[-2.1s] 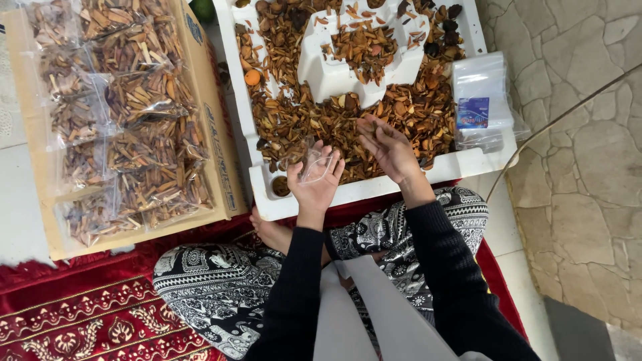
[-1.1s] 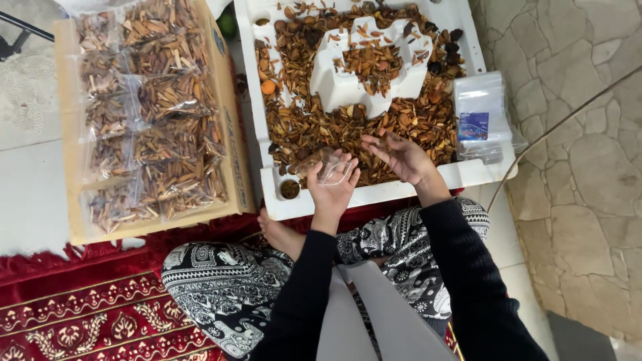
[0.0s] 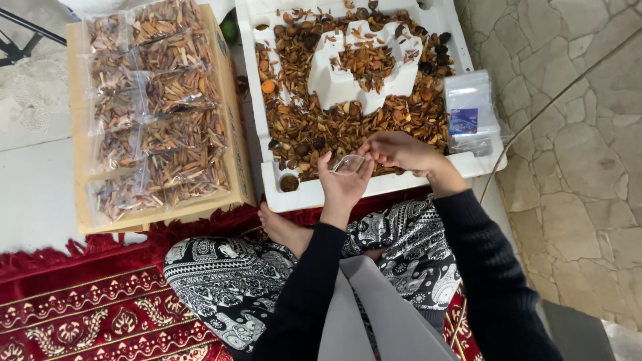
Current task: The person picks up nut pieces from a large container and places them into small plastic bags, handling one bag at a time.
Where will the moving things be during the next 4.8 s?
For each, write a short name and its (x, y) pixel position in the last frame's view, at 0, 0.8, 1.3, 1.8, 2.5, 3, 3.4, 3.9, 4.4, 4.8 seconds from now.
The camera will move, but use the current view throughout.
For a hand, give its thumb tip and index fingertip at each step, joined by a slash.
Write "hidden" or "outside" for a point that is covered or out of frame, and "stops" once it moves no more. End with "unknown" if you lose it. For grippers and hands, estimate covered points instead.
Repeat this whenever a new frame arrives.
small clear zip bag: (346, 165) (333, 163) (332, 162) (329, 164) (321, 146) (338, 150) (339, 152) (299, 144) (300, 156) (290, 149)
handful of brown nut pieces: (377, 154) hidden hidden hidden (319, 152) (336, 163) (337, 163) (301, 159) hidden hidden
left hand: (331, 151)/(354, 151) (325, 147)/(336, 158) (325, 149)/(336, 160) (319, 152)/(325, 170) (334, 166)/(297, 148) (350, 180)/(344, 153) (352, 178)/(347, 158) (320, 165)/(311, 152) (318, 172)/(310, 166) (311, 147)/(300, 136)
right hand: (374, 145)/(363, 150) (341, 168)/(331, 168) (338, 156)/(333, 163) (339, 163)/(320, 172) (333, 134)/(330, 140) (332, 117)/(327, 129) (342, 127)/(330, 131) (360, 103)/(343, 104) (318, 112)/(302, 99) (288, 75)/(288, 63)

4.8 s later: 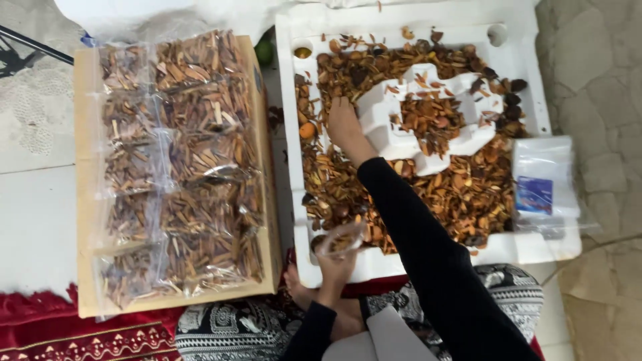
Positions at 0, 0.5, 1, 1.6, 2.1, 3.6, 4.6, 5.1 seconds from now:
small clear zip bag: (341, 242) (343, 240) (348, 233) (350, 235) (391, 246) (422, 270) (358, 218) (353, 218)
handful of brown nut pieces: hidden hidden (357, 164) (414, 223) (442, 221) (448, 275) hidden hidden
left hand: (367, 242)/(354, 227) (353, 245)/(352, 226) (353, 249)/(347, 232) (366, 255)/(357, 245) (393, 271)/(394, 261) (429, 306)/(427, 272) (381, 247)/(367, 226) (371, 240)/(362, 227)
right hand: (332, 121)/(335, 108) (332, 123)/(330, 109) (352, 165)/(352, 160) (425, 204)/(419, 208) (446, 214)/(426, 204) (456, 298)/(431, 290) (440, 206)/(441, 195) (445, 197)/(450, 197)

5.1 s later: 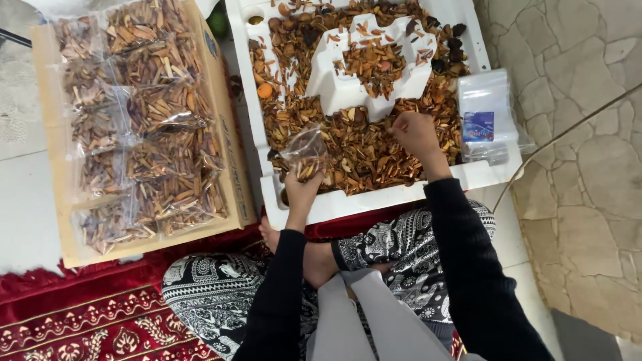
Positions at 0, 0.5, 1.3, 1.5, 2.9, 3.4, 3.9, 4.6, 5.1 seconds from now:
small clear zip bag: (306, 154) (306, 155) (307, 155) (307, 156) (302, 156) (295, 156) stops
right hand: (391, 129)/(395, 129) (374, 130)/(369, 129) (360, 141)/(362, 143) (363, 152)/(364, 155) (382, 146)/(368, 151) (380, 134)/(374, 150) (327, 131)/(338, 134) (346, 127)/(340, 140) (380, 121)/(372, 136)

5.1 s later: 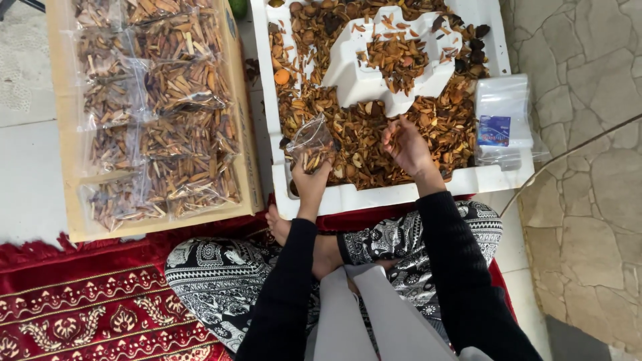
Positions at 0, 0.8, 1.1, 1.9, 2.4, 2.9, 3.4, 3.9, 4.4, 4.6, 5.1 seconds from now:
small clear zip bag: (311, 146) (313, 143) (313, 145) (339, 164) stops
handful of brown nut pieces: (392, 138) (394, 127) hidden hidden (361, 112) (341, 108) hidden hidden hidden (334, 100) (333, 112)
left hand: (330, 163)/(323, 152) (330, 161)/(323, 152) (331, 164)/(324, 154) (339, 174)/(336, 165) (334, 178)/(333, 166) (333, 172)/(334, 157) (333, 172)/(334, 157) (332, 170)/(334, 158) (331, 171)/(332, 159) stops
right hand: (402, 116)/(392, 131) (406, 114)/(398, 129) (360, 122)/(355, 131) (361, 115)/(357, 119) (358, 107)/(360, 118) (341, 98)/(332, 95) (315, 111)/(323, 102) (310, 103)/(317, 102) (305, 86)/(309, 89) (334, 88)/(337, 99) (332, 96)/(325, 100)

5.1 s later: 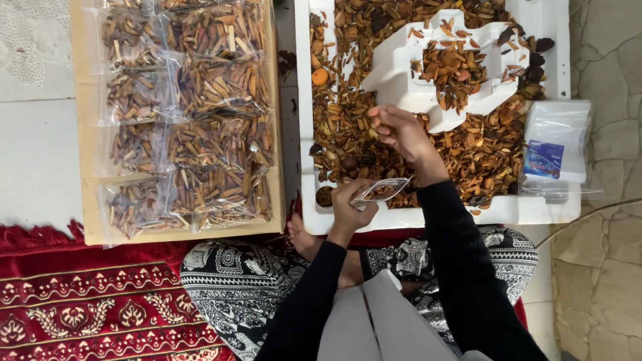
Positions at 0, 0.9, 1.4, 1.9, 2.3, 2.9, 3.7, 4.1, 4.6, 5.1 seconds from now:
right hand: (381, 112)/(371, 114) (357, 120)/(361, 125) (355, 118)/(341, 115) (331, 132)/(333, 126) (333, 128)/(329, 123) (357, 120)/(359, 128) (349, 133)/(348, 133) (352, 145)/(352, 144) (352, 131)/(352, 131) (411, 152)/(404, 163)

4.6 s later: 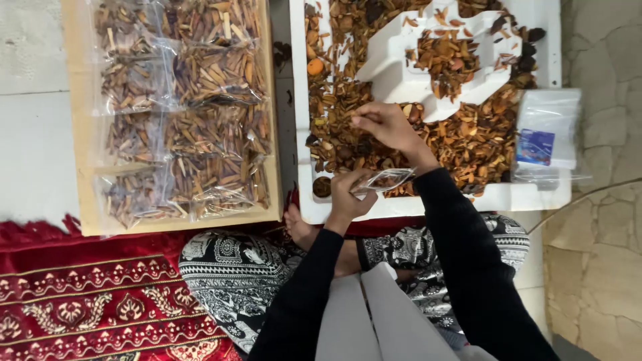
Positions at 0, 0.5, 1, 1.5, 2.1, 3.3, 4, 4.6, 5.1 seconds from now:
small clear zip bag: (383, 182) (379, 177) (420, 209) (463, 226) (487, 241) (482, 237) (410, 191) (381, 157) (373, 156)
handful of brown nut pieces: hidden hidden hidden (487, 211) (514, 229) hidden hidden hidden hidden
left hand: (373, 190)/(374, 177) (375, 193)/(376, 182) (414, 222)/(415, 211) (462, 244)/(456, 213) (479, 274)/(477, 239) (474, 261)/(476, 217) (407, 223)/(400, 193) (404, 178)/(390, 164) (398, 178)/(383, 163)
right hand: (350, 119)/(350, 119) (409, 136)/(402, 148) (442, 204)/(434, 205) (485, 227)/(466, 218) (526, 237)/(499, 228) (534, 247)/(522, 243) (518, 171)/(515, 167) (475, 143)/(479, 147) (493, 148)/(499, 146)

